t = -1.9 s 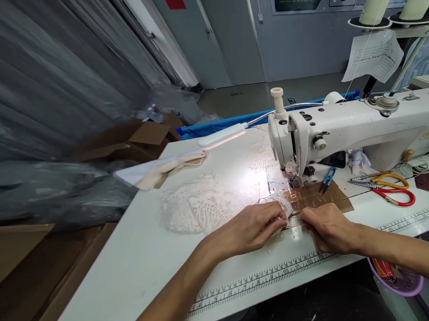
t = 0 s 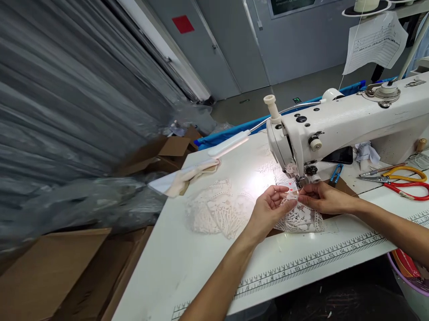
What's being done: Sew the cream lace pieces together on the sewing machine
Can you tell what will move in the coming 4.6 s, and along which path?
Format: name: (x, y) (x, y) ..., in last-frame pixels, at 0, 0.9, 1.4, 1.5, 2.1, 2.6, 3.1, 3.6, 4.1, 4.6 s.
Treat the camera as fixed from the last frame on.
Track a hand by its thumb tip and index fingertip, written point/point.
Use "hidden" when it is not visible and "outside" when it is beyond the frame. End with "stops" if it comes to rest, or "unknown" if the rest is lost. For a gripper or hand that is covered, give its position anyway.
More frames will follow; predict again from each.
cream lace piece: (299, 215) (304, 220) (297, 210) (294, 212) (296, 214) (296, 212) (300, 214) (305, 221) (306, 222) (304, 219)
blue thread snips: (335, 175) (335, 175) (335, 175) (335, 175) (335, 175) (335, 175) (335, 175) (327, 190) (315, 212) (332, 187)
left hand: (299, 198)/(290, 192) (302, 207)/(299, 198) (292, 197)/(279, 185) (297, 200)/(283, 186) (294, 199)/(285, 190) (294, 204)/(289, 206) (300, 202)/(288, 188) (309, 219)/(302, 194) (307, 217)/(302, 193) (306, 215)/(299, 191)
right hand: (296, 199)/(300, 206) (298, 199)/(301, 203) (314, 291)/(322, 284) (307, 232)/(305, 223) (298, 204)/(301, 209) (302, 207)/(300, 206) (304, 203)/(305, 205) (337, 187)/(333, 190) (314, 205)/(327, 222) (325, 192)/(326, 190)

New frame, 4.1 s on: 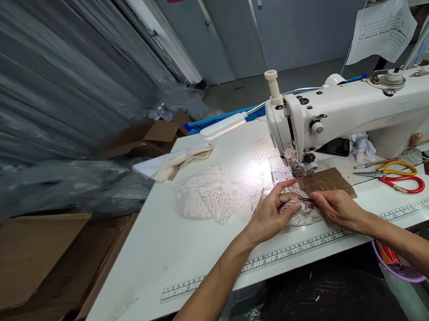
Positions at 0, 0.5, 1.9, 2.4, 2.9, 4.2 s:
blue thread snips: (310, 200) (328, 177) (336, 170) (336, 170) (336, 170) (328, 168)
left hand: (302, 205)/(298, 182) (301, 202)/(294, 180) (302, 202)/(298, 186) (301, 203)/(298, 183) (300, 200)/(297, 185) (303, 197)/(304, 200)
right hand: (310, 193)/(321, 210) (321, 181)/(322, 181) (308, 204)/(299, 200) (308, 198)/(306, 198) (310, 193)/(307, 191) (333, 171)/(332, 173)

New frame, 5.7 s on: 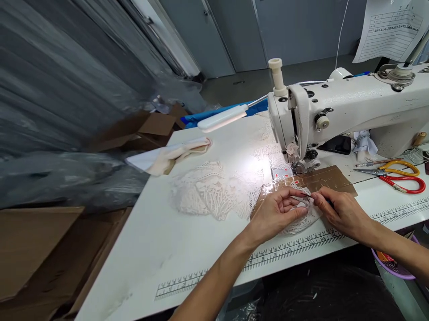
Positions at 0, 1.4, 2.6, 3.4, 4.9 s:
cream lace piece: (302, 214) (297, 209) (296, 212) (309, 228) (286, 205)
blue thread snips: (316, 198) (318, 191) (314, 193) (350, 168) (350, 168)
left hand: (309, 211)/(306, 197) (289, 181)/(288, 186) (300, 194)/(293, 183) (312, 201)/(311, 194) (287, 191)/(287, 189)
right hand: (312, 194)/(320, 209) (304, 196)/(307, 202) (303, 194)/(302, 201) (318, 204)/(316, 196) (319, 176)/(311, 180)

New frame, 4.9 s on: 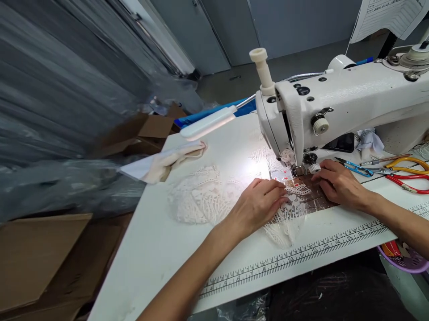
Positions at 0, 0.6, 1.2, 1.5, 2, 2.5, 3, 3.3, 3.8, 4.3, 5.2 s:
cream lace piece: (287, 212) (287, 213) (289, 212) (285, 218) (278, 212) (284, 194) (288, 196) (288, 190) (288, 189) (286, 185) (284, 185)
left hand: (287, 197)/(287, 194) (292, 195)/(295, 194) (290, 188)/(292, 193) (289, 193)/(291, 194) (289, 185)/(288, 192) (298, 218)/(298, 210) (293, 203)/(295, 198) (291, 200)/(297, 202) (292, 201)/(299, 201) (296, 204)/(301, 203) (295, 204)/(301, 204)
right hand: (321, 178)/(312, 182) (316, 184)/(305, 186) (308, 194)/(296, 187) (291, 204)/(290, 204) (289, 209)/(292, 201) (307, 184)/(301, 185) (313, 206)/(298, 207) (311, 204)/(298, 208) (310, 205)/(298, 208) (315, 185)/(299, 187) (314, 189)/(297, 188)

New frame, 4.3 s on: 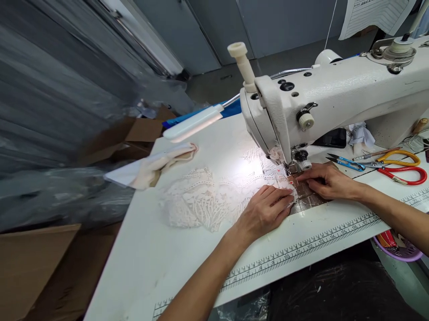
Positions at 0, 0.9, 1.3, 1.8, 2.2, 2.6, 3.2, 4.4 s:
cream lace piece: (280, 184) (277, 183) (279, 193) (279, 189) (278, 184) (277, 180) stops
left hand: (290, 202)/(294, 200) (289, 202)/(295, 201) (292, 207)/(289, 198) (290, 200)/(288, 185) (285, 192)/(284, 180) (283, 189)/(284, 176) stops
right hand: (308, 182)/(293, 184) (307, 186)/(291, 186) (305, 199)/(291, 199) (305, 197)/(291, 199) (299, 194)/(287, 193) (298, 189)/(287, 190) stops

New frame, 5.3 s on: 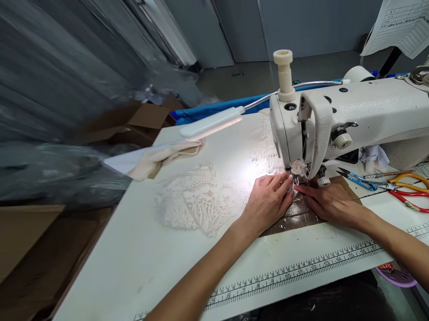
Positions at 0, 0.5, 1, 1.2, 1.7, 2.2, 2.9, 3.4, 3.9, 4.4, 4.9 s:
cream lace piece: (284, 177) (284, 178) (283, 178) (284, 178) (285, 178) (284, 179) (285, 186) (282, 183) (280, 176) (276, 173) (276, 173)
blue thread snips: (358, 179) (358, 179) (358, 179) (358, 179) (358, 179) (358, 179) (353, 171) (355, 178) (309, 179) (298, 181) (296, 179)
left hand: (293, 189)/(295, 181) (291, 197)/(293, 196) (290, 192)/(292, 192) (293, 198)/(295, 195) (292, 193)/(294, 194) (290, 193)/(292, 196) (292, 205)/(297, 199) (286, 193)/(295, 192) (296, 186)/(288, 174) (292, 183)/(283, 172) (292, 182)/(282, 171)
right hand: (306, 195)/(295, 188) (314, 190)/(311, 192) (306, 202)/(293, 195) (307, 202)/(293, 196) (309, 192)/(298, 186) (310, 198)/(296, 192) (342, 169)/(329, 164) (352, 180)/(348, 179) (311, 181)/(317, 189) (296, 181)/(304, 182) (297, 180)/(305, 183)

